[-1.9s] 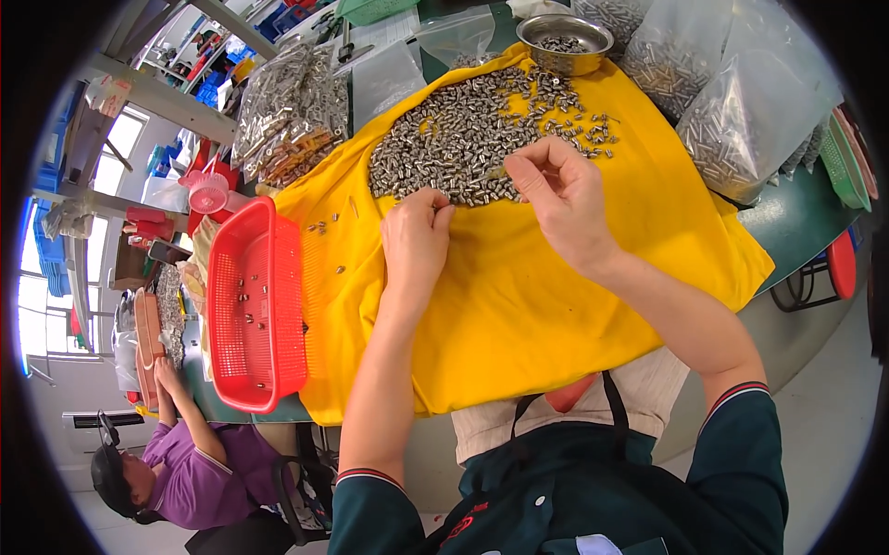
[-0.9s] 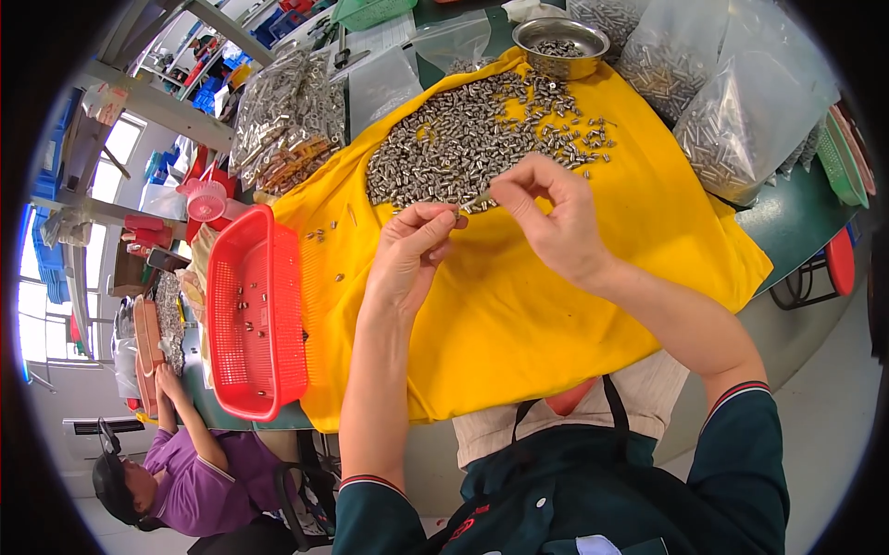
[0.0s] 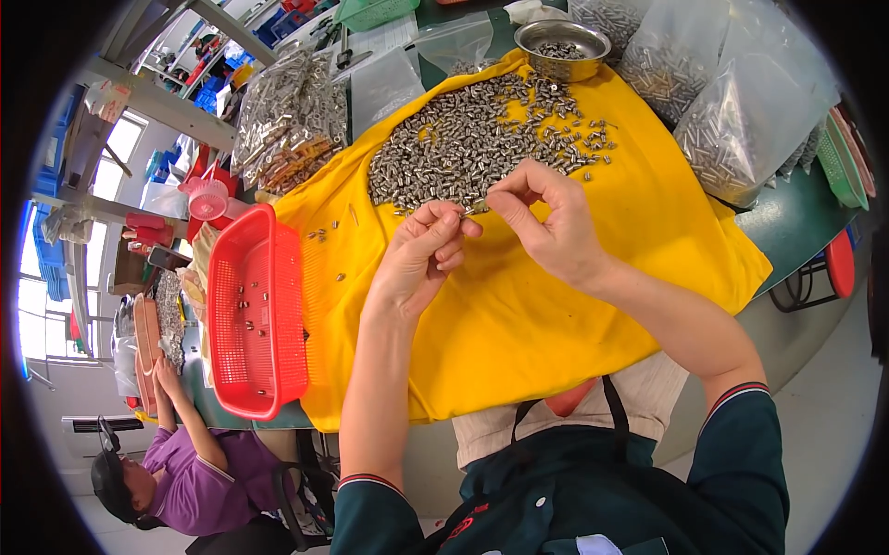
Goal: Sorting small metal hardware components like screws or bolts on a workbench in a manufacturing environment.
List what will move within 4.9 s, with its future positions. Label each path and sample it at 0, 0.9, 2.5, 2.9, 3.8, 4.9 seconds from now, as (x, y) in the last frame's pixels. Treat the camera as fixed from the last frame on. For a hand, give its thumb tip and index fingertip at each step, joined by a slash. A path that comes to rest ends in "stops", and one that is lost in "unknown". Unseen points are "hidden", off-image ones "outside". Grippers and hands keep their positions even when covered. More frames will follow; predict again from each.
thin metal pin gauge tool: (479, 205) (489, 191) (481, 201) (477, 207) (492, 187) (493, 182)
handful of small silver metal parts: (463, 215) hidden (456, 212) (461, 215) (409, 227) (457, 212)
left hand: (444, 212)/(453, 212) (431, 217)/(421, 222) (439, 210)/(447, 210) (445, 212)/(451, 212) (434, 210)/(432, 212) (444, 213)/(451, 203)
right hand: (489, 201)/(498, 202) (497, 185)/(503, 187) (490, 197)/(499, 198) (487, 202)/(496, 203) (500, 183)/(505, 187) (508, 173)/(512, 179)

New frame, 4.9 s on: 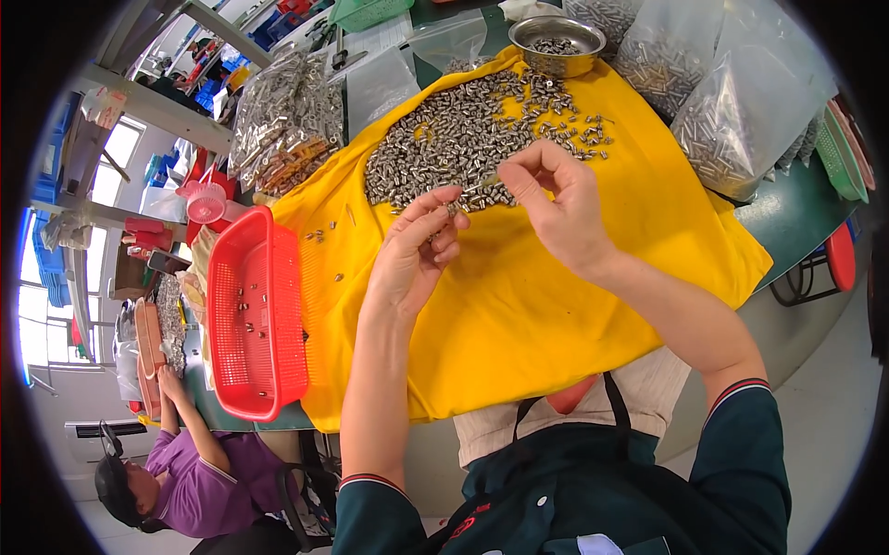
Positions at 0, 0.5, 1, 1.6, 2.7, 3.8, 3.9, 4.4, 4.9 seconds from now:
thin metal pin gauge tool: (489, 179) (476, 200) (494, 172) (487, 182) (477, 195) (474, 205) (491, 176) (486, 186) (483, 188)
handful of small silver metal parts: (453, 210) (459, 210) (420, 229) hidden (455, 208) (458, 212) (457, 211) (452, 209) (447, 206)
left hand: (440, 211)/(447, 201) (442, 208)/(449, 206) (416, 198)/(420, 202) (449, 209)/(442, 204) (442, 213)/(446, 202) (441, 215)/(431, 220) (419, 205)/(412, 212) (437, 216)/(432, 209) (433, 205)/(435, 208)
right hand: (503, 169)/(508, 176) (486, 193)/(496, 196) (500, 172)/(504, 178) (496, 174)/(501, 180) (490, 186)/(496, 188) (484, 199)/(491, 202) (495, 176)/(500, 183) stops

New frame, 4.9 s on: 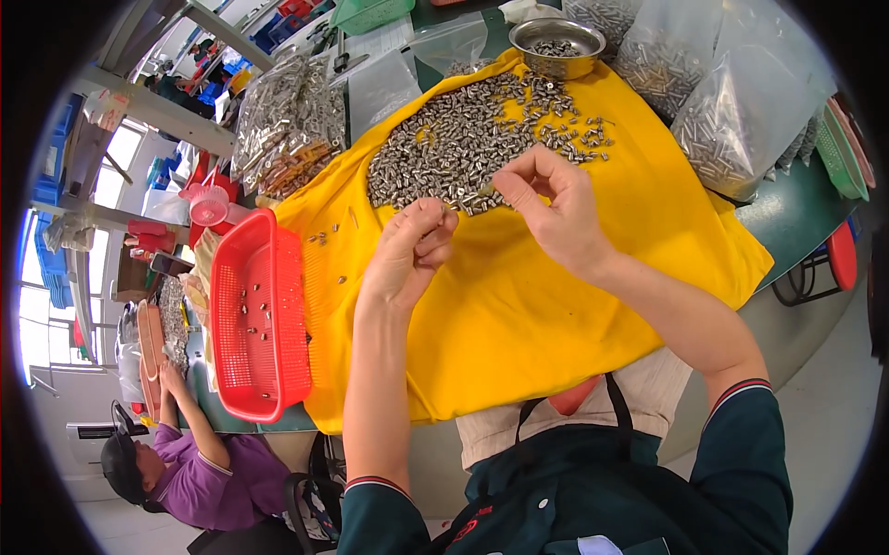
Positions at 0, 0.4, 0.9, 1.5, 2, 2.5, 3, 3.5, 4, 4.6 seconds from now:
thin metal pin gauge tool: (485, 190) (477, 207) (476, 206) (483, 197) (475, 206) (477, 206) (494, 178) (493, 180) (483, 196) (489, 189)
handful of small silver metal parts: (449, 208) (460, 215) (460, 216) (457, 212) (458, 216) (461, 216) (397, 223) (421, 219) (459, 209) (447, 218)
left hand: (435, 207)/(437, 210) (443, 216)/(446, 211) (446, 218)/(450, 215) (438, 207)/(451, 204) (442, 212)/(449, 212) (444, 214)/(450, 213) (420, 202)/(418, 206) (442, 205)/(438, 203) (445, 208)/(451, 204) (441, 206)/(448, 196)

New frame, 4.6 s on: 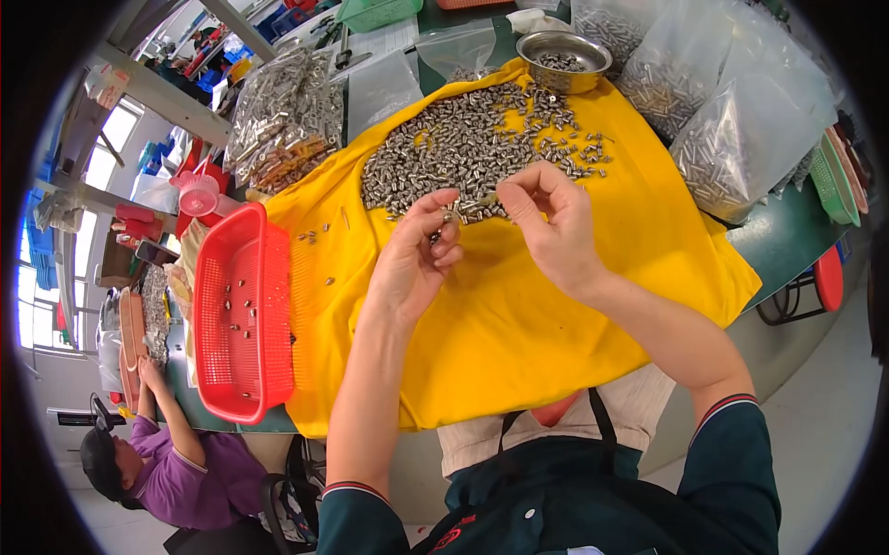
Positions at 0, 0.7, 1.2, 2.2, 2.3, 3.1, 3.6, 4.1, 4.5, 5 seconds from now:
thin metal pin gauge tool: (488, 200) (476, 213) (501, 177) (476, 209) (477, 210) (485, 194) (476, 209) (472, 215) (496, 185) (491, 189)
handful of small silver metal parts: (442, 226) (460, 218) (422, 223) (452, 221) (453, 220) (450, 220) (450, 222) (458, 221) hidden hidden
left hand: (438, 214)/(445, 203) (443, 219)/(451, 212) (414, 200)/(424, 203) (440, 222)/(438, 218) (439, 222)/(439, 216) (437, 222)/(440, 217) (434, 214)/(443, 216) (441, 219)/(445, 221) (411, 205)/(418, 207) (223, 264)/(211, 258)
right hand: (499, 192)/(505, 197) (486, 207)/(499, 211) (507, 176)/(508, 184) (489, 195)/(496, 202) (488, 197)/(496, 203) (491, 194)/(497, 201) (488, 204)/(494, 206) (481, 209)/(491, 213) (504, 186)/(510, 189) (502, 183)/(507, 189)

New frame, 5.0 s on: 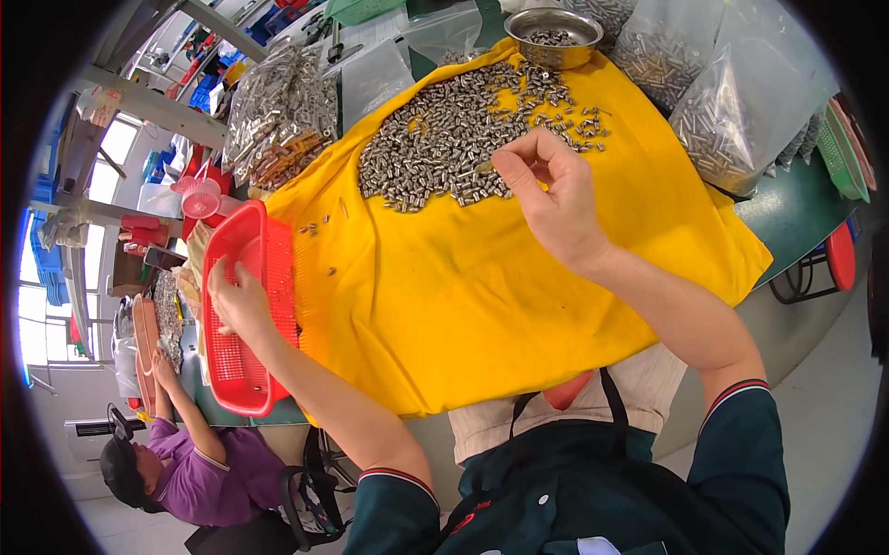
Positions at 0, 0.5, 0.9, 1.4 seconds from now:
thin metal pin gauge tool: (485, 166) (484, 167) (475, 185) (468, 196)
left hand: (230, 259)/(218, 255) (412, 212)/(408, 207) (424, 201)/(428, 189) (437, 210)/(441, 201)
right hand: (495, 160)/(502, 166) (494, 162)/(501, 167) (486, 178)/(496, 179) (478, 188)/(489, 191)

